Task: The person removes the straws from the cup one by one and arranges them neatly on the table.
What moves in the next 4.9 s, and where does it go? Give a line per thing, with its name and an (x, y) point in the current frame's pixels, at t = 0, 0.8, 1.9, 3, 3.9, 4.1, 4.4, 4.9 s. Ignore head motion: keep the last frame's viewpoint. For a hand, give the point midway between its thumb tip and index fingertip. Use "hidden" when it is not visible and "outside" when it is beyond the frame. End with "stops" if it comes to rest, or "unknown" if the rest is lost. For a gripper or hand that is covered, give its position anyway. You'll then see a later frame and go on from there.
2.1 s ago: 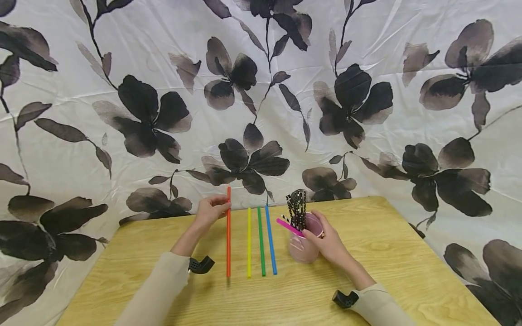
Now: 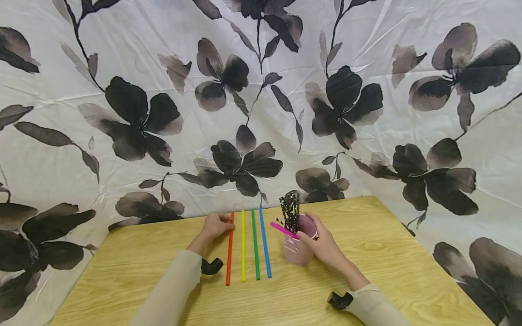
pink straw: (286, 231) (286, 231) (286, 231) (288, 231) (274, 220) (264, 213) (252, 211) (225, 222)
left hand: (227, 222) (227, 221) (228, 221) (275, 229) (250, 204) (236, 198) (224, 195) (212, 191)

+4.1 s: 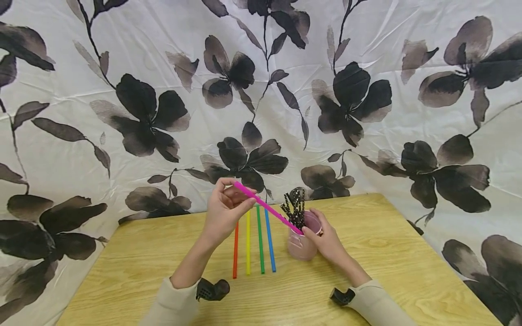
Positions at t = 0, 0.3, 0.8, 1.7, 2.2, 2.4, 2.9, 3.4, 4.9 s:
pink straw: (269, 209) (257, 207) (230, 217) (215, 230) (218, 233) (219, 234) (217, 239) (222, 242) (224, 242)
left hand: (242, 193) (230, 190) (218, 186) (214, 196) (217, 202) (218, 204) (216, 210) (219, 215) (223, 217)

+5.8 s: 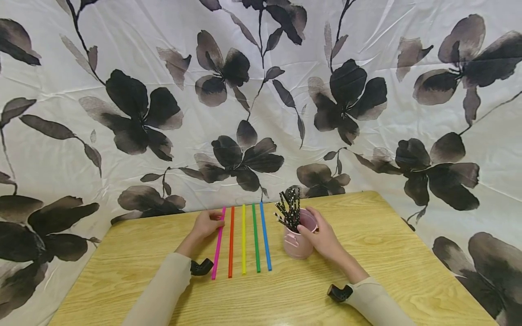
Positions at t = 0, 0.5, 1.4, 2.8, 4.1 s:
black and white striped straw: hidden hidden hidden (286, 226) (238, 215)
left hand: (216, 217) (208, 222) (234, 228) (275, 223) (215, 187)
right hand: (294, 215) (289, 211) (282, 223) (289, 216) (290, 216)

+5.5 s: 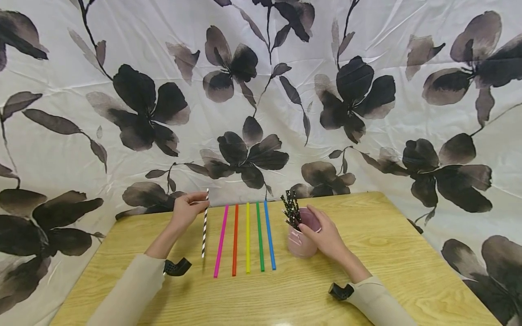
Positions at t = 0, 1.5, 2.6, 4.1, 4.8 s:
left hand: (202, 197) (211, 207) (214, 210) (234, 206) (278, 225)

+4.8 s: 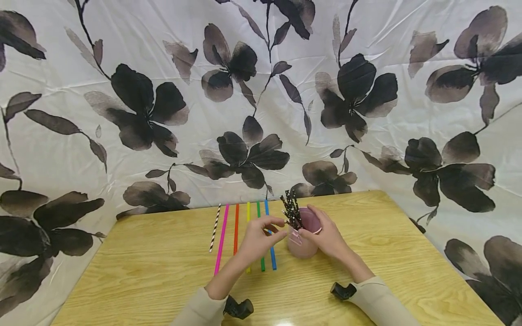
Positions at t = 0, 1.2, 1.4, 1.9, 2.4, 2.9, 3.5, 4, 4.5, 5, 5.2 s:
black polka-dot straw: hidden (288, 222) (279, 218) (249, 214) (223, 219) (200, 227) (198, 230) (202, 230) (205, 226) stops
left hand: (279, 226) (261, 208) (252, 203) (226, 190) (209, 191) (197, 199) (199, 206) (201, 209) (205, 209) stops

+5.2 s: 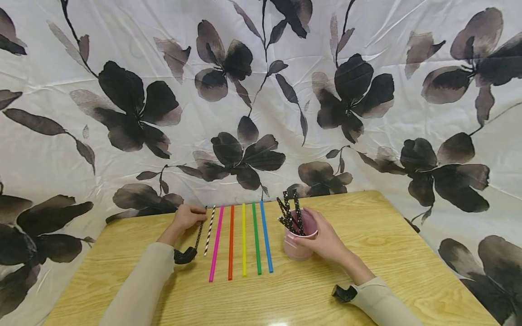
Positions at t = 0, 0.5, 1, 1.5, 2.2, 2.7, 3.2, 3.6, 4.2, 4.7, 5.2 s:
black polka-dot straw: (200, 231) (203, 230) (204, 229) (203, 232) (185, 249) stops
black polka-dot straw: hidden hidden hidden hidden hidden hidden hidden hidden (293, 228) (294, 229) (282, 212)
left hand: (200, 213) (201, 214) (201, 213) (198, 214) (205, 216) (248, 226) (274, 223) (282, 225) (285, 227) (281, 223) (264, 200)

